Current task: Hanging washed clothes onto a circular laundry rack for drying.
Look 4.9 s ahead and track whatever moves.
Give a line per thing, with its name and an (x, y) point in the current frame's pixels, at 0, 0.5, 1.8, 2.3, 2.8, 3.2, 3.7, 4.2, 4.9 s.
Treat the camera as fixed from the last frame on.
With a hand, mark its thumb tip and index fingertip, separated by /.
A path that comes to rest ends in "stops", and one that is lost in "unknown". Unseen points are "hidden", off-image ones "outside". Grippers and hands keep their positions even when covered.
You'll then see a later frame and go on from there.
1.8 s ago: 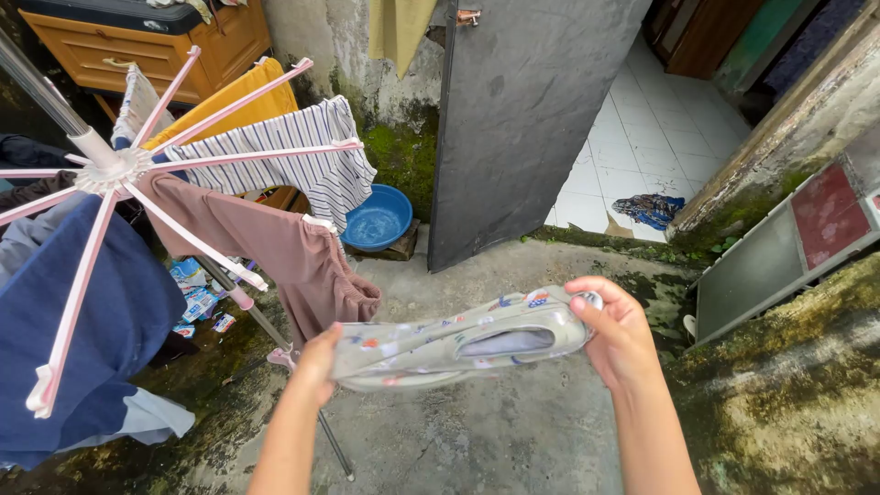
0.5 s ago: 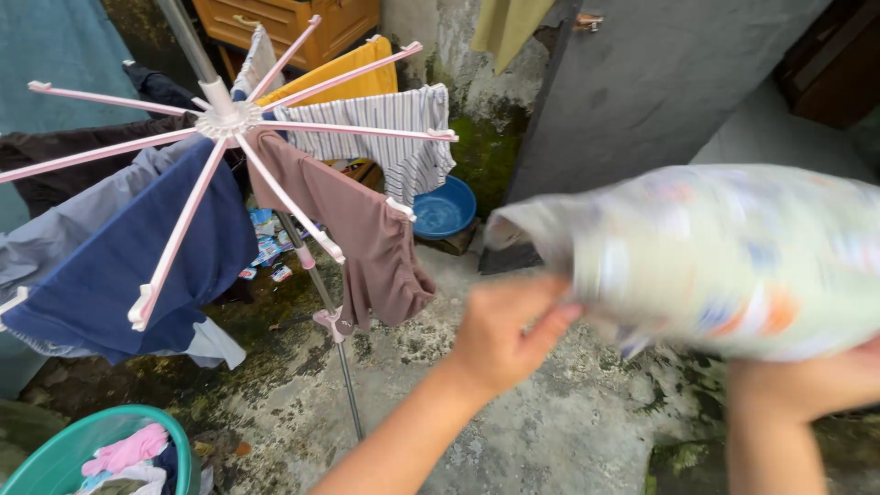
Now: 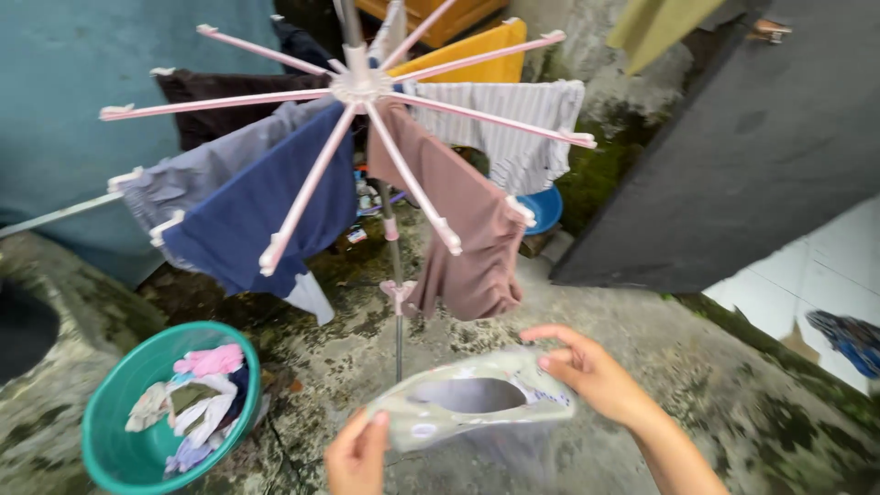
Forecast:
grey-green patterned child's shirt: (474, 410) (237, 387) (357, 219) (352, 229) (343, 258) stops
white underwear: (206, 408) (206, 408) (206, 408) (206, 408) (206, 408) (206, 408) (185, 402) (104, 358) (141, 373)
olive green underwear: (186, 399) (186, 399) (186, 399) (186, 399) (186, 399) (186, 399) (186, 399) (102, 387) (141, 361)
left hand: (381, 420)/(383, 402) outside/(149, 478) (326, 228)/(322, 221) (320, 275)/(318, 259) (237, 410)/(231, 392) (182, 460)/(175, 456) (171, 468)/(171, 464) (100, 391)/(111, 379) (187, 368)/(171, 337)
right hand: (537, 362)/(520, 338) (274, 254)/(231, 214) (305, 277)/(335, 217) (325, 265)/(356, 234) (233, 410)/(212, 384) (229, 422)/(217, 410) (199, 396)/(210, 387) (72, 299)/(73, 308) (171, 426)/(174, 381)

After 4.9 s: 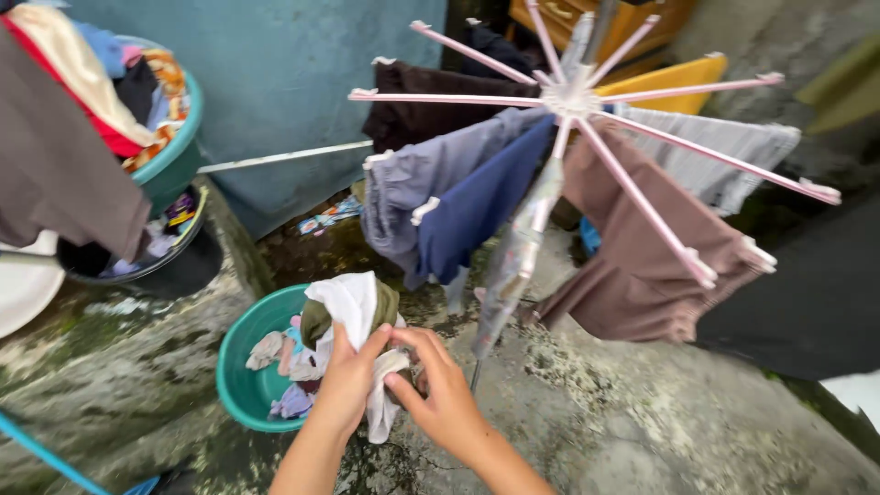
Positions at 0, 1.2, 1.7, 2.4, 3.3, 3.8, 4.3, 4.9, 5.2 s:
white underwear: (360, 323) (637, 392) (868, 380) (641, 418) (673, 345) (587, 246) (584, 194) (631, 203) (631, 203)
olive green underwear: (344, 313) (485, 455) (366, 402) (712, 494) (624, 417) (535, 330) (570, 319) (656, 279) (682, 262)
left hand: (385, 328)/(368, 297) (469, 431)/(488, 392) (357, 393)/(377, 376) (680, 382)/(682, 378) (722, 423)/(686, 392) (681, 313)/(657, 251) (618, 270)/(601, 232) (720, 205)/(695, 194) (716, 192)/(694, 199)
right hand: (387, 377)/(391, 336) outside/(868, 310) outside (744, 432)/(763, 426) (705, 291)/(683, 290) (607, 166)/(603, 170) (600, 141)/(593, 133) (698, 240)/(662, 190) (804, 144)/(756, 166)

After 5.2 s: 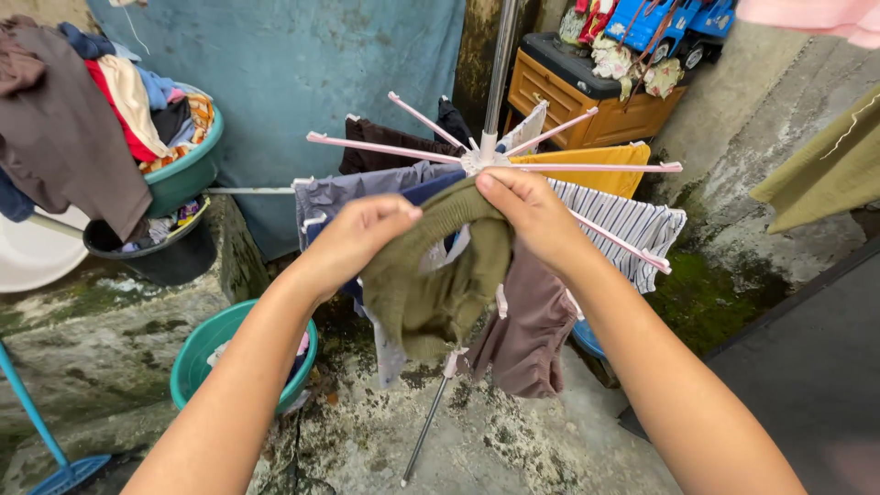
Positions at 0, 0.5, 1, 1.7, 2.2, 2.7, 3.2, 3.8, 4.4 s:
olive green underwear: (433, 275) (441, 290) (445, 330) (449, 357) (491, 250) (478, 268) (491, 255) stops
pink underwear: (283, 352) (283, 352) (283, 352) (283, 352) (283, 352) (283, 352) (283, 352) (283, 352) (240, 355)
left hand: (414, 210)/(421, 220) (426, 238)/(441, 256) (434, 321)/(428, 282) (474, 386)/(408, 330) (523, 272)/(496, 271) (529, 285)/(511, 245) (185, 288)/(179, 241) (197, 418)/(202, 386) (228, 362)/(247, 374)
right hand: (481, 183)/(464, 199) (422, 340)/(399, 309) (475, 293)/(459, 310) (504, 311)/(508, 328) (497, 213)/(499, 208) (493, 207)/(488, 203) (204, 279)/(183, 260) (275, 374)/(278, 353) (234, 340)/(237, 331)

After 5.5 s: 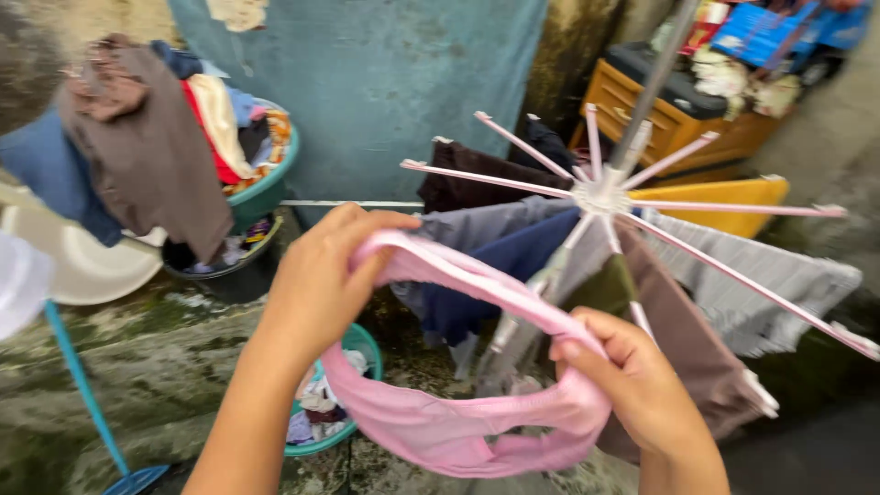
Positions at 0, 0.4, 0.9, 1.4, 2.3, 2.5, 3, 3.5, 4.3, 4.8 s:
pink underwear: (461, 378) (668, 480) (583, 423) (678, 369) (658, 407) (666, 408) (641, 406) (488, 340) (421, 194) (421, 194)
pink circular drying rack: (602, 197) (602, 197) (602, 197) (602, 197) (602, 197) (602, 197) (622, 195) (613, 196) (515, 393) (515, 393)
left hand: (386, 254)/(408, 221) (627, 488)/(640, 486) (665, 492)/(600, 375) (682, 378)/(658, 346) (658, 379)/(632, 357) (665, 392)/(655, 347) (660, 391)/(657, 367) (499, 299)/(502, 286) (355, 321)/(343, 271) (276, 433)/(244, 400)
right hand: (566, 355)/(565, 353) (731, 459)/(692, 387) (685, 412)/(657, 428) (676, 293)/(673, 276) (662, 404)/(673, 367) (673, 393)/(682, 333) (656, 312)/(648, 277) (638, 319)/(632, 277) (383, 361)/(353, 312) (351, 402)/(327, 370)

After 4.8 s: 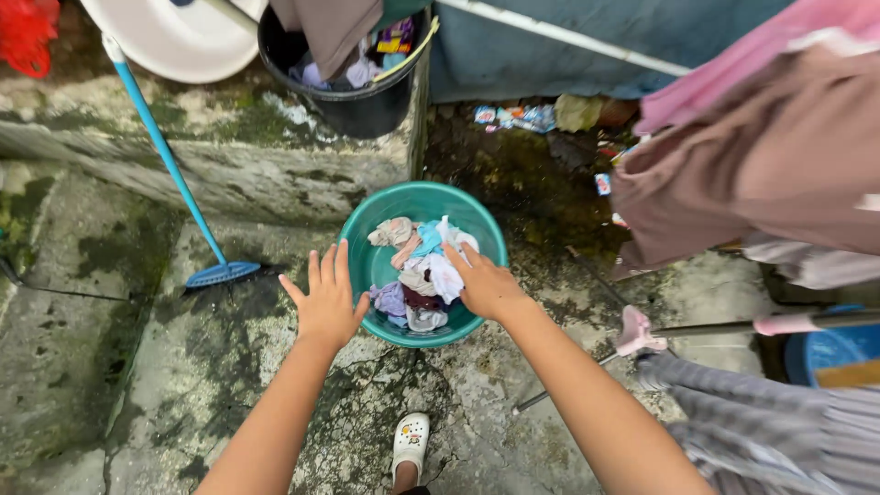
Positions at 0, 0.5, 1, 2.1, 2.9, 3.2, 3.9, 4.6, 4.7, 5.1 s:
light grey underwear: (390, 231) (390, 231) (390, 231) (433, 236) outside outside hidden hidden hidden outside
peach underwear: (406, 250) (406, 250) (406, 250) (409, 187) (602, 325) (611, 413) outside outside (581, 431) (770, 362)
left hand: (369, 297)/(338, 244) (396, 331)/(393, 317) (406, 297)/(395, 278) (393, 228)/(420, 216) (630, 414)/(620, 377) outside/(580, 482) outside outside/(860, 302) (855, 303)/(838, 260) outside
right hand: (465, 294)/(446, 243) (424, 331)/(419, 338) (426, 329)/(429, 316) (439, 270)/(459, 228) outside/(698, 404) outside unknown

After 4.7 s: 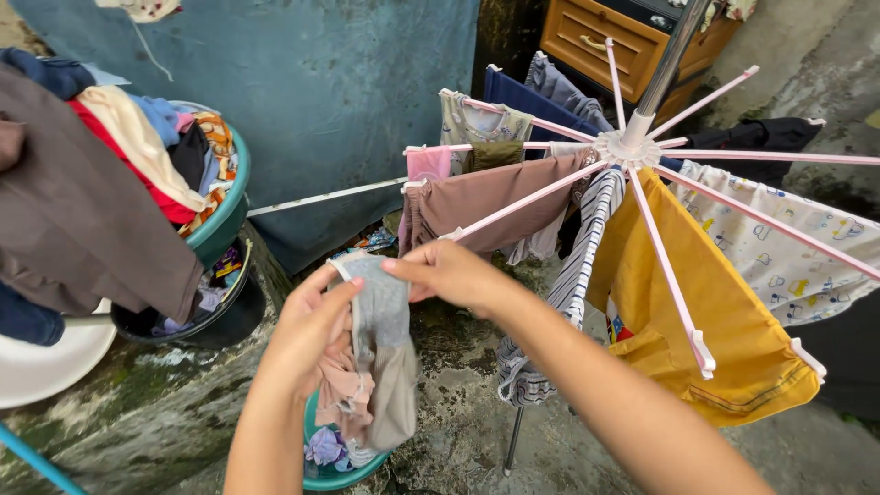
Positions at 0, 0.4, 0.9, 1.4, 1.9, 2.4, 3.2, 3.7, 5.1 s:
light grey underwear: (382, 344) (495, 242) (569, 220) (554, 208) (554, 208) (554, 208) (554, 208) (554, 208) hidden
peach underwear: (344, 385) (417, 310) (406, 272) (414, 261) (393, 262) (343, 319) (528, 241) (533, 259) hidden
left hand: (357, 283)/(364, 270) (440, 215)/(446, 219) (407, 193)/(420, 170) (388, 210)/(386, 188) (340, 261)/(348, 253) (362, 265)/(346, 204) (491, 187)/(471, 173) (410, 202)/(396, 171) (363, 408)/(336, 383)
right hand: (389, 259)/(390, 285) (513, 198)/(518, 198) (595, 179)/(588, 161) (427, 217)/(426, 208) (421, 181)/(440, 187) (404, 205)/(379, 261) (556, 177)/(564, 170) (523, 181)/(529, 167) (376, 444)/(355, 445)

